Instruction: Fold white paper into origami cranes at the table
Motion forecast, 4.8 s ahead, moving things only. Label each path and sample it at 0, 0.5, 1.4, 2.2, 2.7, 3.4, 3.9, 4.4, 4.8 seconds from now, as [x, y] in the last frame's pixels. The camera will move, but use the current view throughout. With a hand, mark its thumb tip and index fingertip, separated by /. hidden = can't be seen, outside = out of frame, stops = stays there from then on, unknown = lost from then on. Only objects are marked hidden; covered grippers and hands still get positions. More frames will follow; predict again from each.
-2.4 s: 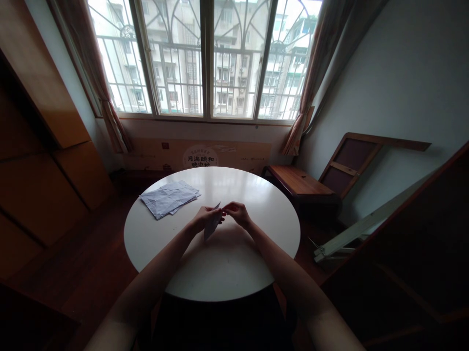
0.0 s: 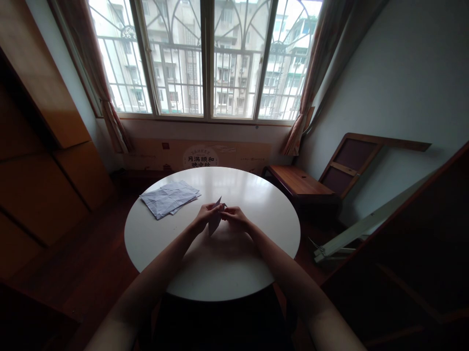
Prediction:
white origami crane: [215, 217] [223, 210] [227, 210] [218, 204] [227, 203] [229, 205] stops
left hand: [223, 206]/[225, 209] [224, 209]/[221, 200] [226, 215]/[226, 204] [220, 205]/[216, 200] [226, 213]/[219, 200] [224, 211]/[223, 212] [227, 213]/[225, 215] [224, 208]/[225, 210] [224, 210]/[224, 211]
right hand: [221, 214]/[222, 218] [228, 204]/[228, 210] [230, 202]/[229, 208] [227, 205]/[227, 204] [228, 205]/[227, 205] [233, 199]/[233, 201] stops

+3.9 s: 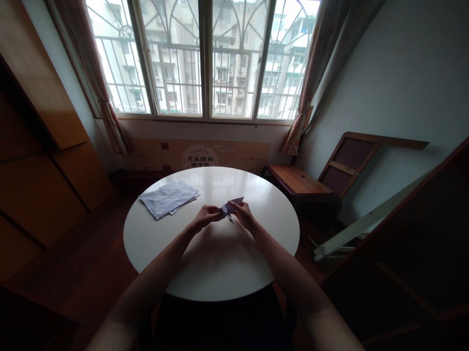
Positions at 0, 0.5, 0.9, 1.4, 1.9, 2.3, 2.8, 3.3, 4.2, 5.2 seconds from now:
white origami crane: [229, 208] [228, 206] [227, 207] [226, 206] [226, 203] [235, 201] [242, 201] [243, 193] [244, 188] [244, 188]
left hand: [226, 212]/[224, 214] [224, 208]/[224, 210] [224, 209]/[223, 210] [222, 208]/[221, 211] [214, 203]/[213, 203] [211, 203]/[211, 201] [213, 205]/[214, 203] [213, 205]/[214, 204] [183, 205]/[179, 197] [179, 204]/[180, 205]
right hand: [229, 202]/[229, 204] [233, 199]/[233, 201] [231, 200]/[231, 202] [232, 198]/[231, 202] [235, 196]/[238, 203] [243, 201]/[247, 198] [240, 204]/[242, 210] [237, 203]/[241, 197] [225, 212]/[229, 204] unknown

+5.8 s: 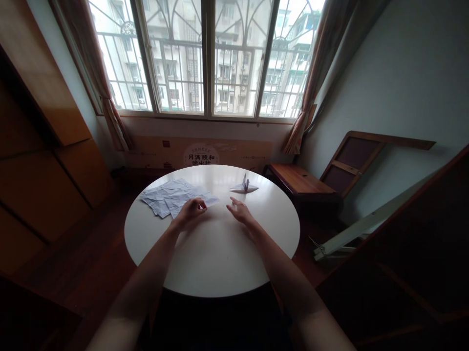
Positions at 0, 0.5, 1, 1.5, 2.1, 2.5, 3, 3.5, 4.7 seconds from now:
creased white paper sheet: [189, 204] [205, 216] [221, 225] [222, 225] [222, 222] stops
left hand: [205, 209]/[205, 211] [221, 216]/[219, 219] [223, 226]/[225, 213] [216, 216]/[215, 206] [222, 218]/[219, 207] [221, 217]/[214, 206] [212, 211]/[207, 204] [218, 216]/[220, 211] [218, 218]/[220, 212]
right hand: [228, 206]/[231, 198] [229, 209]/[226, 206] [231, 205]/[228, 201] [219, 212]/[223, 203] [219, 211]/[220, 205] [223, 209]/[229, 202] [230, 208]/[237, 201] [230, 209]/[237, 202] unknown

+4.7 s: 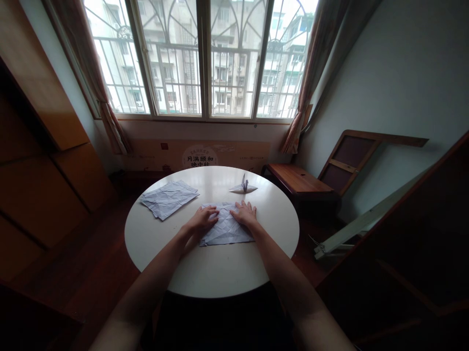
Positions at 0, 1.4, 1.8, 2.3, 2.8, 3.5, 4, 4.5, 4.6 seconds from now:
creased white paper sheet: [225, 223] [226, 222] [227, 223] [227, 223] [227, 223] [227, 224] [227, 220] [224, 198] [224, 196]
left hand: [217, 219]/[219, 213] [215, 215]/[214, 206] [217, 218]/[215, 211] [216, 218]/[215, 211] [217, 217]/[215, 211] [216, 217]/[216, 211] [214, 216]/[212, 208] [207, 199]/[205, 197] [202, 197]/[203, 196]

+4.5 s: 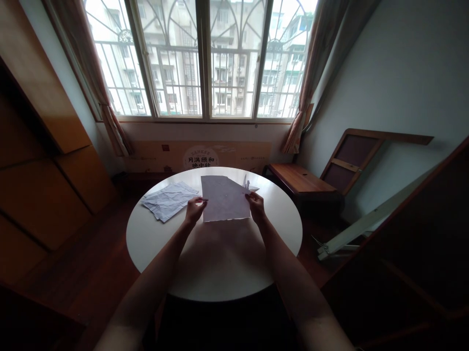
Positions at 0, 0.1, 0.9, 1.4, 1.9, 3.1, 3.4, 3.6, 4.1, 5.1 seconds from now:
creased white paper sheet: [225, 199] [225, 197] [226, 219] [226, 220] [222, 220] [220, 220] [221, 220] [221, 220] [221, 220] [224, 215]
left hand: [208, 200]/[207, 198] [204, 198]/[204, 197] [222, 223]/[223, 214] [223, 224]/[224, 214] [214, 215]/[216, 210] [222, 223]/[225, 217] [222, 223]/[224, 218] [222, 223]/[224, 218] [222, 223]/[224, 218] [215, 215]/[215, 214]
right hand: [245, 193]/[242, 192] [245, 194]/[242, 192] [231, 209]/[227, 205] [226, 219]/[222, 212] [231, 211]/[229, 209] [225, 217]/[226, 214] [234, 212]/[235, 210] [234, 212]/[235, 209] [227, 214]/[228, 210] [228, 211]/[234, 219]

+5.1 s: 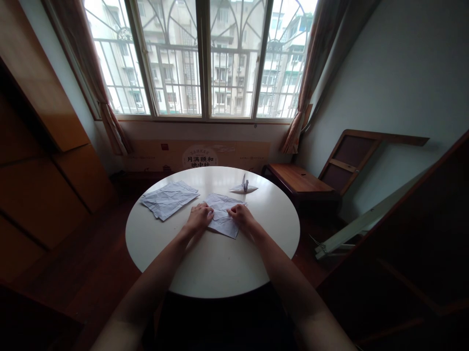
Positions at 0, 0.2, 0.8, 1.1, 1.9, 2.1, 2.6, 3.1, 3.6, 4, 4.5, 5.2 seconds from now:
right hand: [227, 210]/[233, 219] [226, 211]/[231, 219] [226, 216]/[224, 211] [230, 214]/[228, 210] [231, 212]/[231, 212] [227, 218]/[225, 212] [233, 213]/[231, 208] [231, 210]/[231, 207] [226, 213]/[228, 205] [224, 218]/[224, 211] [232, 214]/[232, 208] [230, 213]/[226, 209]

